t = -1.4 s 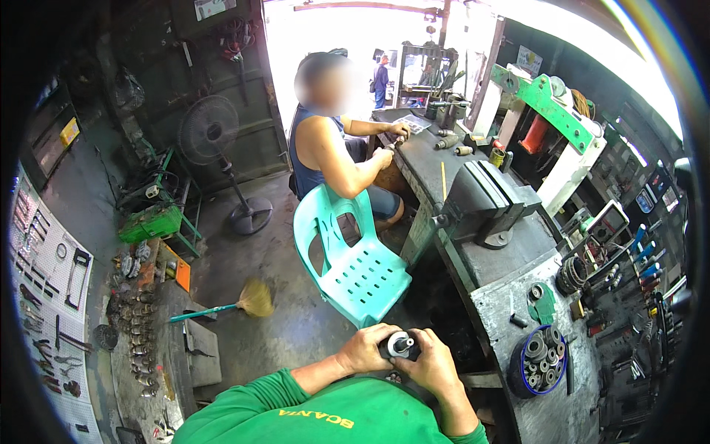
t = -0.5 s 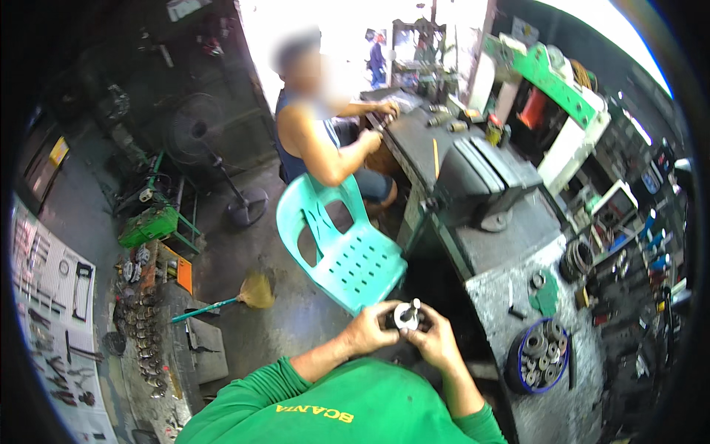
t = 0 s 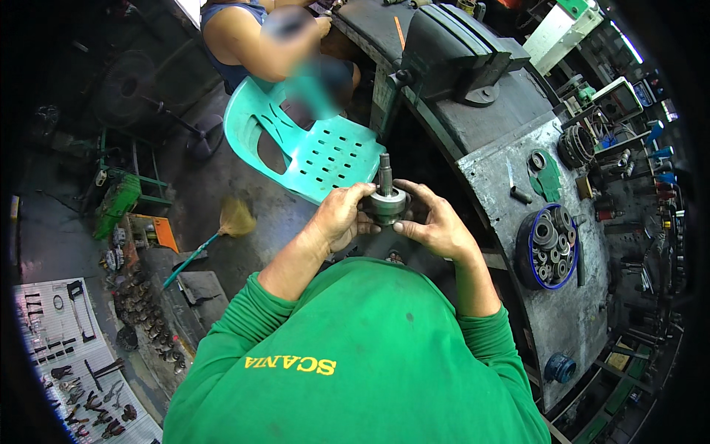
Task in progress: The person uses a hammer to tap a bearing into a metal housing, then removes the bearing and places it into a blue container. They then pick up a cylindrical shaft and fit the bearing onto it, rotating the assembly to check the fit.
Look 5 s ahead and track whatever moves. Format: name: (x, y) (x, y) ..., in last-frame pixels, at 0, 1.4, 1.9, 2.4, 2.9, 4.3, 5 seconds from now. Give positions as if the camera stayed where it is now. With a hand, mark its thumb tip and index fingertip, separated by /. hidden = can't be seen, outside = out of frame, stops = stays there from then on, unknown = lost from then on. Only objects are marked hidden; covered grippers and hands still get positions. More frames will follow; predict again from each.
metal shaft with bearing: (386, 199) (405, 196) (409, 187) (414, 181) (409, 193) (388, 211) (392, 218)
left hand: (369, 182)/(383, 191) (402, 227)/(392, 187) (404, 216)/(395, 180) (413, 224)/(393, 170) (415, 232)/(401, 181) (367, 180)/(395, 191) (373, 187)/(399, 197)
right hand: (392, 229)/(395, 184) (408, 230)/(409, 189) (430, 215)/(411, 174) (433, 213)/(423, 165) (415, 228)/(415, 179) (385, 236)/(397, 188) (385, 244)/(395, 198)

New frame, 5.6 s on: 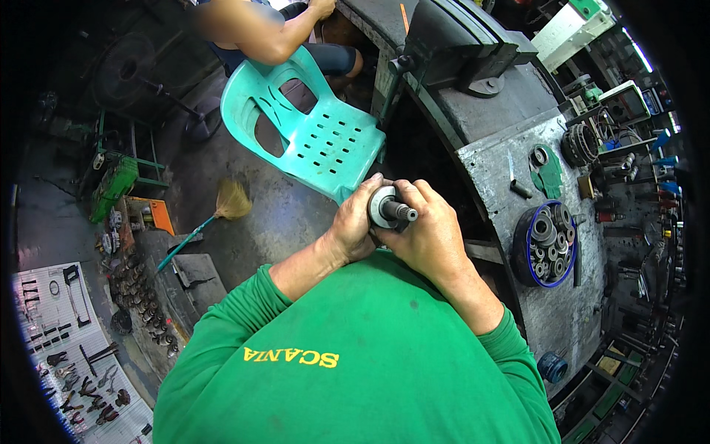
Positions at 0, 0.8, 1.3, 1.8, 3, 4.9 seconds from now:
metal shaft with bearing: (388, 209) (388, 199) (391, 208) (396, 207) (406, 190) (409, 181)
left hand: (372, 175)/(398, 187) (375, 188)/(401, 187) (375, 200)/(390, 186) (384, 179)/(400, 193) (382, 181)/(395, 177) (410, 210)/(398, 174)
right hand: (382, 231)/(395, 184) (374, 234)/(393, 180) (403, 209)/(396, 188) (402, 201)/(400, 197) (419, 184)/(408, 187) (420, 206)/(414, 175)

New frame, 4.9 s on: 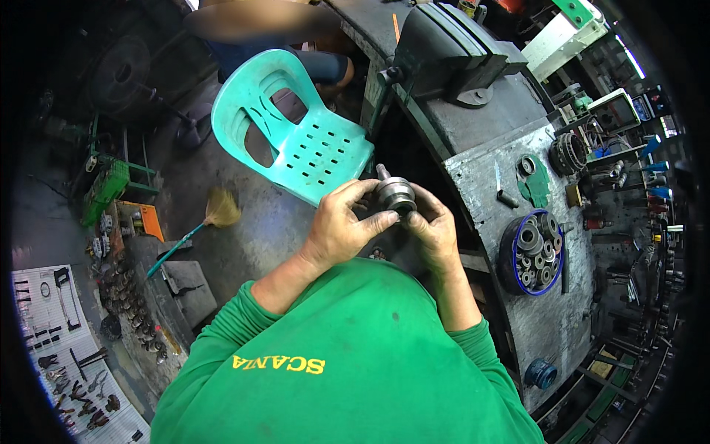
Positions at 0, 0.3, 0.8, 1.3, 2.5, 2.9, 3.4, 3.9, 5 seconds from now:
metal shaft with bearing: (394, 193) (387, 200) (380, 197) (379, 195) (387, 198) (393, 201) (390, 209) (389, 195) (417, 235)
left hand: (395, 222)/(383, 186) (386, 213)/(380, 195) (366, 191)/(373, 195) (374, 197)/(372, 196) (391, 219)/(377, 188) (390, 232)/(379, 194) (384, 239)/(380, 202) (361, 181)/(401, 187) (408, 212)/(418, 206)
right hand: (404, 218)/(400, 186) (392, 209)/(392, 193) (422, 194)/(391, 193) (423, 194)/(391, 191) (393, 214)/(399, 190) (398, 227)/(404, 187) (388, 236)/(399, 196) (389, 227)/(399, 199) (409, 252)/(425, 218)

